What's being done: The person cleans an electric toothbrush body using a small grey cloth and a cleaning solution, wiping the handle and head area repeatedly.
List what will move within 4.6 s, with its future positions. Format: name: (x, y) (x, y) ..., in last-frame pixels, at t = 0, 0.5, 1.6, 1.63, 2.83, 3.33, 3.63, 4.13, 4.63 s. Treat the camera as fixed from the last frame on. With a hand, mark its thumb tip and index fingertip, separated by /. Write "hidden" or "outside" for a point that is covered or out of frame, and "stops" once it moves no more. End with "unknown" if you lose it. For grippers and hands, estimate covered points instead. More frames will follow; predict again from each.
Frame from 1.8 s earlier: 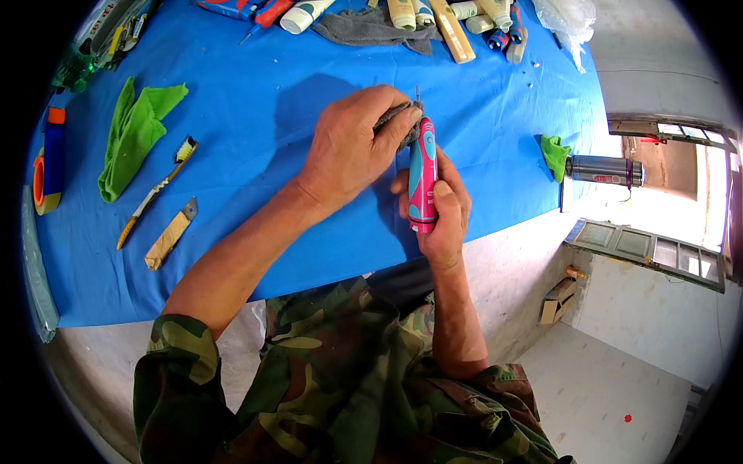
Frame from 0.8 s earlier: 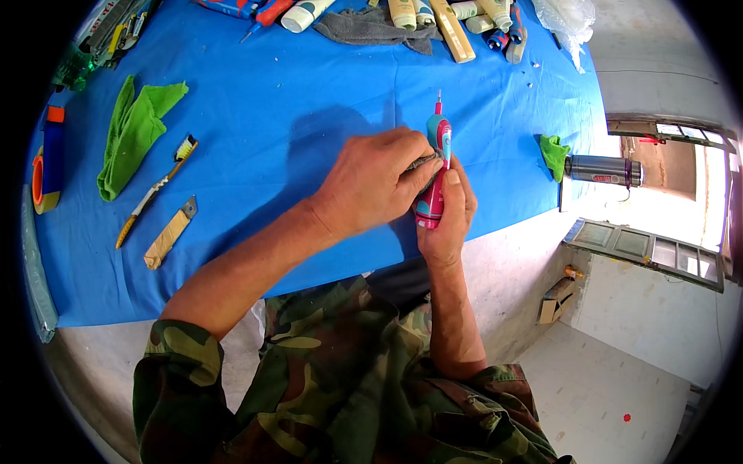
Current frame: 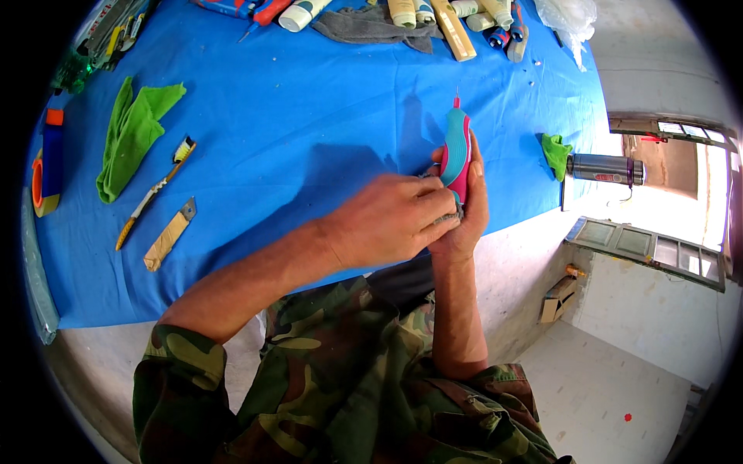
pink and teal electric toothbrush handle: (455, 162) (432, 164) (431, 168) (431, 168) (455, 161) (434, 168) (433, 170) stops
small grey cloth: (447, 209) (428, 172) (414, 145) (414, 146) (430, 189) (417, 150) (415, 143) (392, 103) (398, 119)
left hand: (446, 224)/(440, 217) (429, 164)/(420, 155) (430, 151)/(423, 137) (430, 152)/(423, 139) (444, 202)/(442, 187) (426, 152)/(423, 139) (422, 138)/(418, 125) (406, 99)/(396, 97) (418, 121)/(408, 117)
right hand: (482, 167)/(456, 133) (458, 165)/(437, 134) (453, 165)/(432, 134) (454, 165)/(433, 134) (481, 164)/(450, 144) (455, 165)/(435, 133) (451, 166)/(429, 136) stops

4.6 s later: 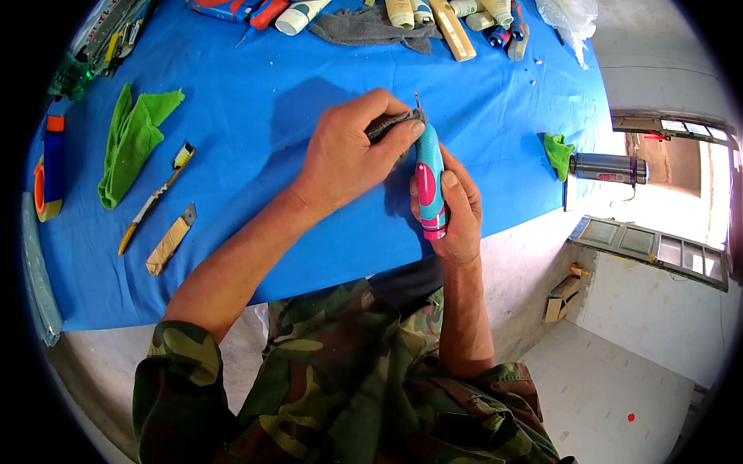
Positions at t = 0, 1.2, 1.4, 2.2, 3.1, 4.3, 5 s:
pink and teal electric toothbrush handle: (430, 177) (420, 183) (412, 189) (401, 180) (390, 171) (369, 184) (371, 201)
small grey cloth: (396, 122) (381, 113) (368, 92) (368, 87) (378, 99) (370, 199) (368, 207)
left hand: (416, 124)/(406, 119) (405, 107)/(396, 113) (381, 80)/(373, 89) (379, 75)/(369, 81) (393, 106)/(383, 97) (382, 204)/(382, 191) (360, 212)/(377, 201)
right hand: (449, 171)/(429, 140) (437, 176)/(420, 144) (436, 178)/(418, 146) (413, 179)/(408, 146) (382, 188)/(401, 155) (361, 222)/(394, 200) (365, 232)/(393, 221)

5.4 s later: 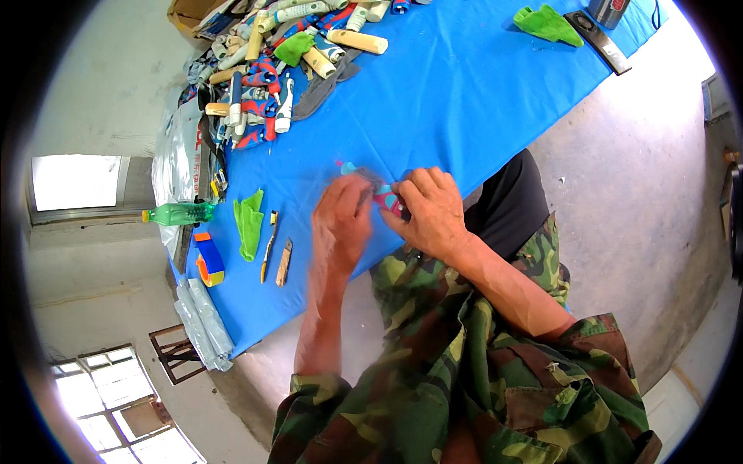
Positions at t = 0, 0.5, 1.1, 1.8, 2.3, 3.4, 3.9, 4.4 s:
small grey cloth: (366, 188) (360, 191) (376, 188) (369, 182) (366, 181) (354, 179) (322, 173) (352, 182)
left hand: (365, 199)/(366, 185) (355, 199)/(358, 185) (364, 195)/(370, 181) (360, 190)/(364, 178) (352, 196)/(356, 181) (344, 190)/(345, 183) (311, 175)/(311, 168) (359, 196)/(358, 188)

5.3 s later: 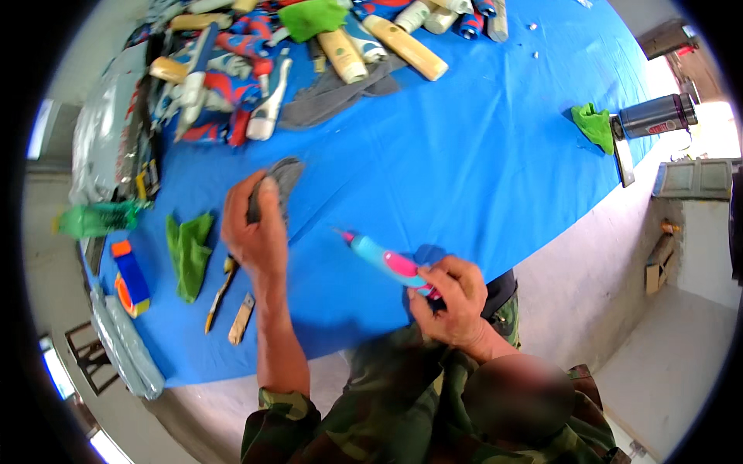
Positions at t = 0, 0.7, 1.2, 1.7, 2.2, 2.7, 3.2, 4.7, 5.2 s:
pink and teal electric toothbrush handle: (394, 264) (389, 256) (394, 251) (393, 241) (389, 222) (385, 205) (398, 201) (408, 229) (407, 233)
small grey cloth: (276, 186) (265, 184) (271, 161) (276, 154) (269, 151) (275, 147) (286, 151) (410, 230) (396, 226)
left hand: (266, 185)/(262, 175) (246, 175)/(241, 169) (256, 154)/(253, 147) (264, 145)/(263, 140) (256, 145)/(256, 142) (258, 141)/(258, 139) (271, 148)/(268, 144) (411, 254)/(419, 236) (405, 226)/(407, 213)
right hand: (419, 285)/(423, 269) (395, 284)/(413, 260) (395, 273)/(413, 254) (401, 260)/(415, 243) (406, 234)/(409, 220) (396, 212)/(402, 210) (416, 218)/(419, 214) (413, 262)/(434, 237) (411, 263)/(430, 240)

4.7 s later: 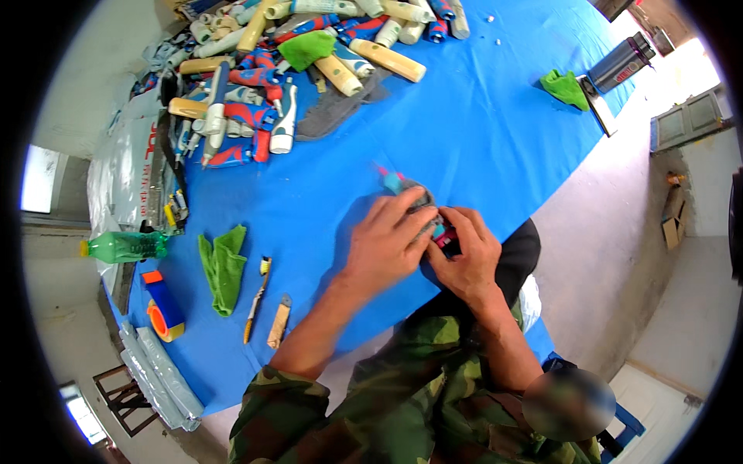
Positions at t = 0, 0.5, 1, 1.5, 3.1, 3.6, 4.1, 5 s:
small grey cloth: (419, 206) (406, 206) (364, 189) (372, 213) (367, 191) (353, 204) (390, 210) (370, 171)
left hand: (425, 230)/(428, 209) (414, 206)/(414, 192) (378, 178)/(370, 173) (384, 202)/(377, 195) (378, 180)/(369, 174) (361, 189)/(351, 186) (401, 198)/(399, 191) (377, 163)/(371, 157)
right hand: (429, 238)/(442, 208) (427, 240)/(439, 213) (423, 240)/(438, 215) (422, 248)/(439, 217) (424, 243)/(441, 224) (425, 242)/(442, 222) (426, 244)/(441, 224) (425, 240)/(441, 218)

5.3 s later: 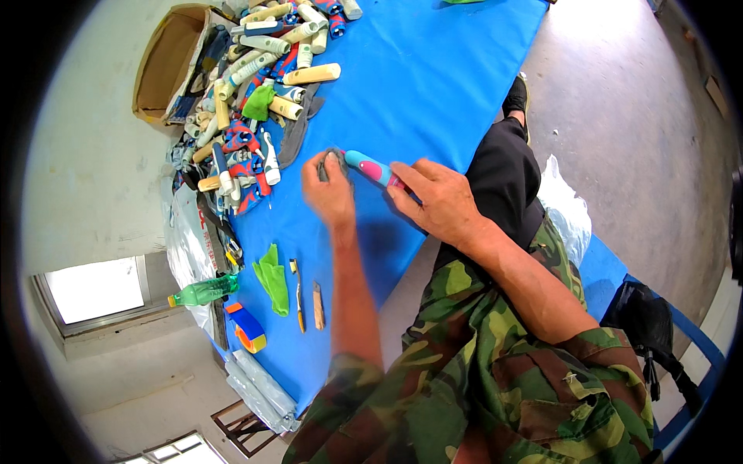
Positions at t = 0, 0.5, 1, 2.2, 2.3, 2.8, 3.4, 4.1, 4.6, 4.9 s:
pink and teal electric toothbrush handle: (375, 171) (375, 163) (378, 161) (404, 174) (412, 185) (423, 193) (420, 190) (426, 184) stops
small grey cloth: (330, 166) (373, 192) (351, 173) (385, 213) (415, 222) (388, 197) (369, 183) (439, 213) (389, 179) (389, 172)
left hand: (330, 156)/(327, 153) (380, 176)/(374, 171) (357, 158)/(354, 154) (386, 196)/(377, 190) (416, 208)/(407, 202) (396, 184)/(393, 180) (374, 170)/(371, 166) (445, 199)/(442, 191) (397, 165)/(394, 161) (396, 160)/(392, 156)
right hand: (395, 192)/(400, 174) (398, 183)/(401, 172) (397, 176)/(403, 168) (433, 177)/(427, 179) (445, 190)/(437, 191) (448, 207)/(443, 193) (452, 203)/(444, 195) (464, 190)/(446, 185) stops

